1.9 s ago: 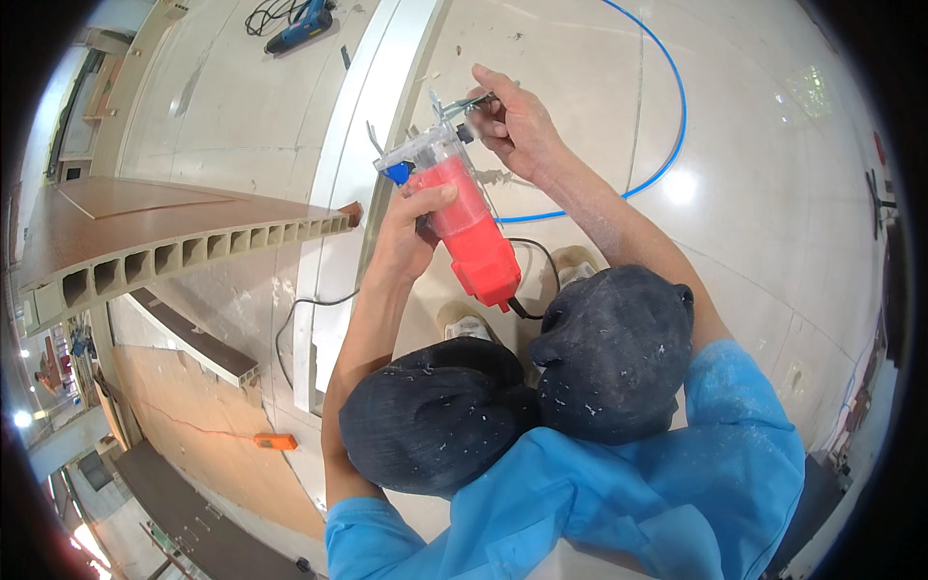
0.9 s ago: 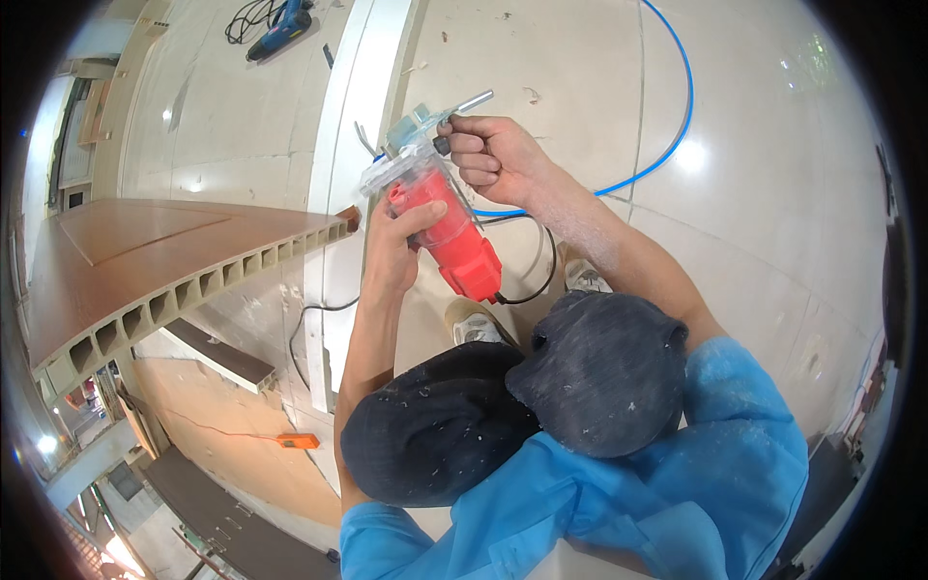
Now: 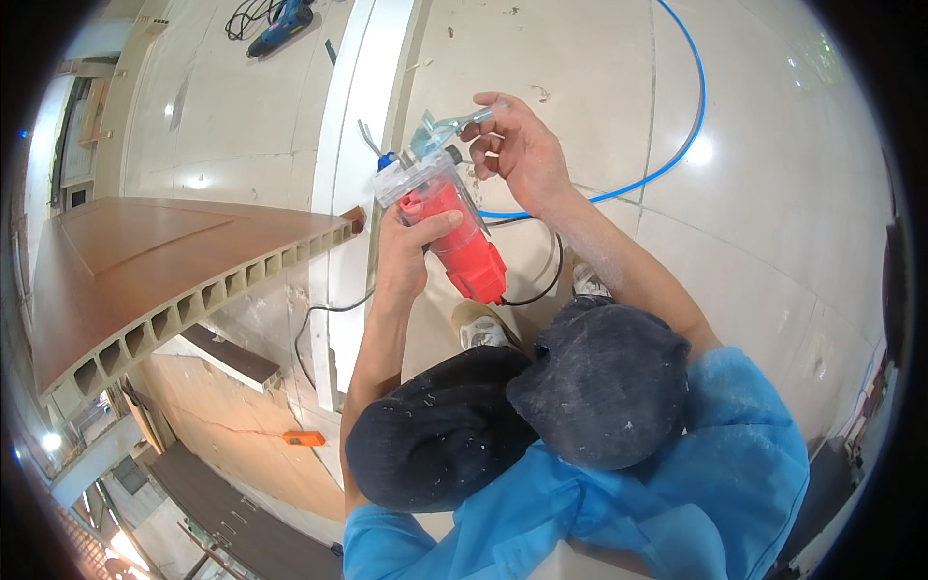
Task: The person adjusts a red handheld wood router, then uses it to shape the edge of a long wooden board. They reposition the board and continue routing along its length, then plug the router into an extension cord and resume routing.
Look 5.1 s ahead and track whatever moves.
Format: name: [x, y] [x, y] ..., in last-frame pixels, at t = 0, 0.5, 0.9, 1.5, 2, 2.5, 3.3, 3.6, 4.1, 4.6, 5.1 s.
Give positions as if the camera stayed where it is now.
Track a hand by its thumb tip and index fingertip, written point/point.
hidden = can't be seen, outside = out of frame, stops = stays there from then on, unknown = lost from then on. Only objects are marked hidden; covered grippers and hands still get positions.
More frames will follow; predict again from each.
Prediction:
red handheld wood router with metal edge guide: [445, 225] [452, 230] [456, 227] [460, 230] [464, 229] [465, 228] [358, 211] [295, 225] [104, 213] hidden hidden
left hand: [452, 216]/[440, 185] [458, 219]/[445, 185] [439, 198]/[442, 187] [447, 202]/[447, 192] [455, 206]/[451, 194] [456, 207]/[453, 194] [295, 175]/[336, 157] [212, 177]/[269, 142] [168, 257]/[137, 207] unknown
right hand: [494, 103]/[478, 115] [480, 97]/[478, 121] [462, 123]/[471, 132] [449, 148]/[466, 151] [449, 154]/[461, 150] [454, 145]/[463, 150] [449, 187]/[408, 126] [333, 283]/[242, 227] [100, 312]/[36, 163] unknown

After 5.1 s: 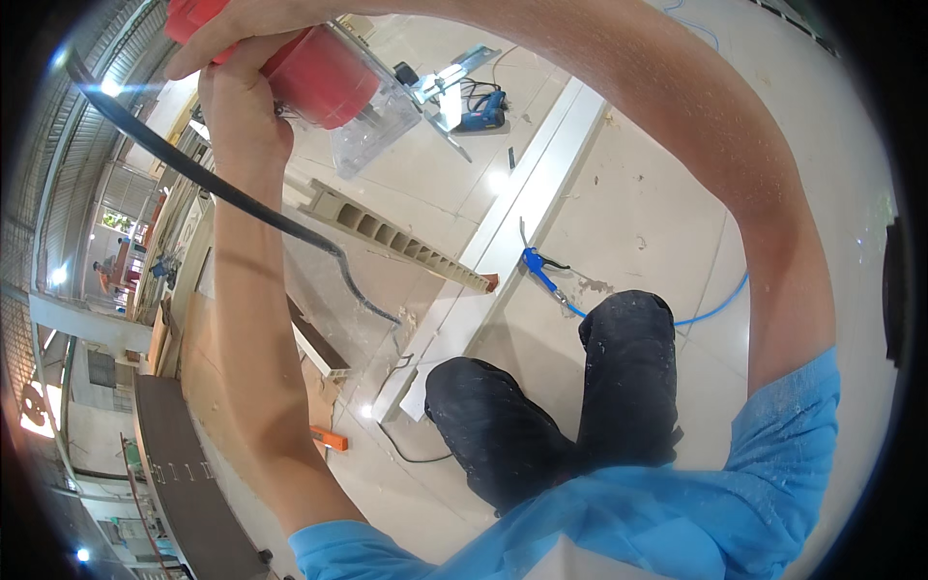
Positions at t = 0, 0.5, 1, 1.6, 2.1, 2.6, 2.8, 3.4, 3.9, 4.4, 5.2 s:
red handheld wood router with metal edge guide: [297, 61] [204, 129] [209, 125] [203, 149] [211, 137] [222, 147] [224, 140] [212, 132] [209, 133] [200, 142] [211, 135]
left hand: [268, 29]/[265, 11] [165, 94]/[160, 76] [185, 107]/[178, 91] [179, 125]/[169, 121] [191, 113]/[182, 113] [177, 115]/[182, 106] [207, 105]/[201, 110] [220, 101]/[194, 124] [213, 118]/[200, 118] [211, 126]/[197, 126] [224, 117]/[213, 122]
right hand: [184, 65]/[259, 30] [125, 140]/[166, 97] [151, 126]/[171, 95] [162, 145]/[188, 115] [188, 102]/[207, 85] [182, 145]/[193, 125] [195, 151]/[200, 130] [209, 154]/[206, 137] [222, 157]/[216, 131] [207, 166]/[208, 130] [220, 168]/[213, 124]

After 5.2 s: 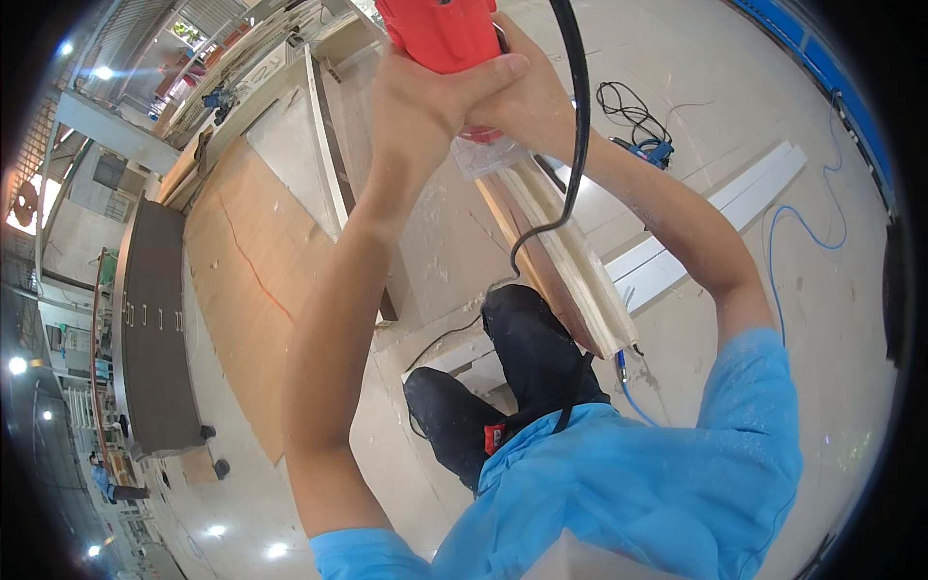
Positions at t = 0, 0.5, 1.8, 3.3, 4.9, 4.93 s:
red handheld wood router with metal edge guide: [458, 55] [466, 57] [441, 63] [442, 61] [424, 61] [425, 61]
left hand: [517, 62]/[466, 36] [520, 59]/[476, 22] [476, 52]/[442, 22] [480, 53]/[442, 14] [458, 57]/[432, 20] [458, 56]/[431, 19]
right hand: [446, 115]/[457, 34] [449, 107]/[461, 30] [536, 118]/[530, 102] [527, 111]/[528, 101] [528, 128]/[505, 104] [528, 128]/[504, 103]

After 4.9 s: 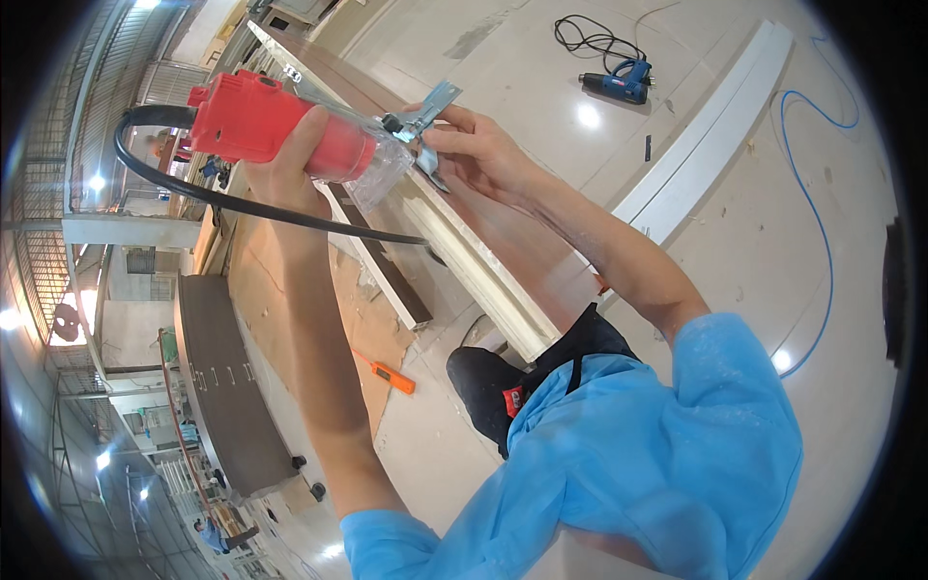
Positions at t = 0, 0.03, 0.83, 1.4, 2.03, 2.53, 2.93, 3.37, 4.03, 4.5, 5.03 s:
red handheld wood router with metal edge guide: [294, 135] [295, 134] [284, 160] [283, 162] [276, 159] [282, 153] [282, 151] [282, 153] [282, 152] [279, 156] [272, 167]
left hand: [316, 117]/[286, 93] [316, 117]/[285, 93] [284, 150]/[272, 125] [261, 157]/[259, 131] [289, 143]/[268, 122] [291, 134]/[270, 112] [297, 132]/[268, 112] [291, 134]/[265, 110] [293, 134]/[268, 113] [282, 152]/[265, 127] [265, 166]/[257, 141]
right hand: [426, 133]/[406, 114] [425, 134]/[405, 114] [414, 151]/[391, 120] [408, 148]/[382, 119] [443, 125]/[428, 104] [409, 133]/[401, 131] [412, 129]/[401, 138] [426, 98]/[424, 80] [417, 149]/[394, 118] [418, 159]/[394, 119] [408, 176]/[380, 131]

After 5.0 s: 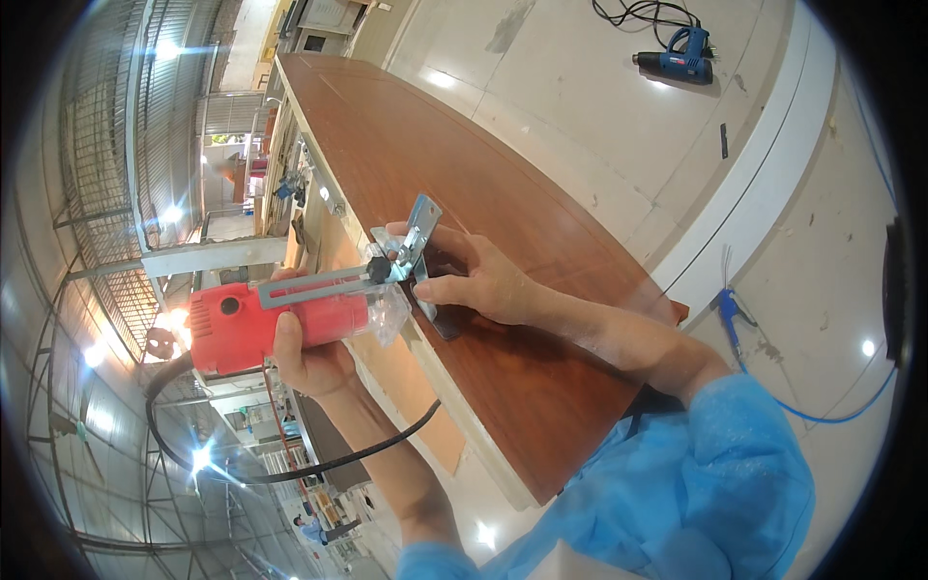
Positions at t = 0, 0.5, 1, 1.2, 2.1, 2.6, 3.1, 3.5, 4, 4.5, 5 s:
red handheld wood router with metal edge guide: [287, 316] [286, 313] [287, 306] [288, 302] [289, 307] [289, 311] [292, 310] [294, 295] [296, 291] [309, 273] [311, 254]
left hand: [280, 318]/[272, 274] [286, 309]/[270, 269] [296, 296]/[270, 261] [292, 291]/[266, 261] [292, 299]/[275, 263] [290, 303]/[270, 266] [297, 298]/[274, 264] [299, 288]/[269, 266] [309, 279]/[268, 260] [321, 267]/[289, 245] [329, 269]/[294, 231]
right hand: [422, 295]/[391, 233] [432, 265]/[426, 196] [407, 258]/[407, 235] [413, 257]/[409, 234] [425, 270]/[401, 228] [423, 276]/[395, 231] [428, 280]/[403, 222] [431, 269]/[412, 210] [445, 269]/[404, 199] [461, 247]/[428, 211] [467, 235]/[440, 206]

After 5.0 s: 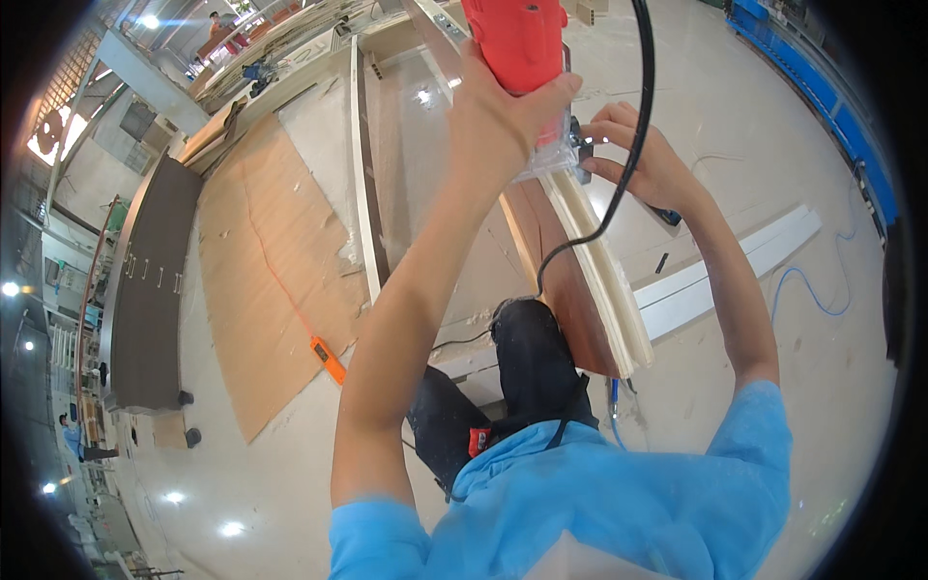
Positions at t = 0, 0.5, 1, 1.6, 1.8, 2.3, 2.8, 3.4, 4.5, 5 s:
red handheld wood router with metal edge guide: [525, 65] [522, 68] [524, 65] [523, 65] [522, 63] [521, 64] [515, 68] [515, 67] [508, 58] [505, 55]
left hand: [573, 87]/[502, 42] [578, 90]/[517, 47] [579, 82]/[518, 41] [578, 83]/[531, 39] [577, 84]/[529, 37] [577, 82]/[530, 37] [554, 77]/[530, 46] [564, 79]/[539, 53] [558, 72]/[518, 32] [555, 71]/[510, 36]
right hand: [590, 165]/[584, 136] [597, 148]/[586, 141] [595, 145]/[588, 136] [587, 141]/[572, 133] [588, 141]/[573, 134] [587, 144]/[570, 138] [581, 145]/[564, 134] [574, 143]/[562, 128] [580, 143]/[580, 138] [573, 146]/[573, 136]

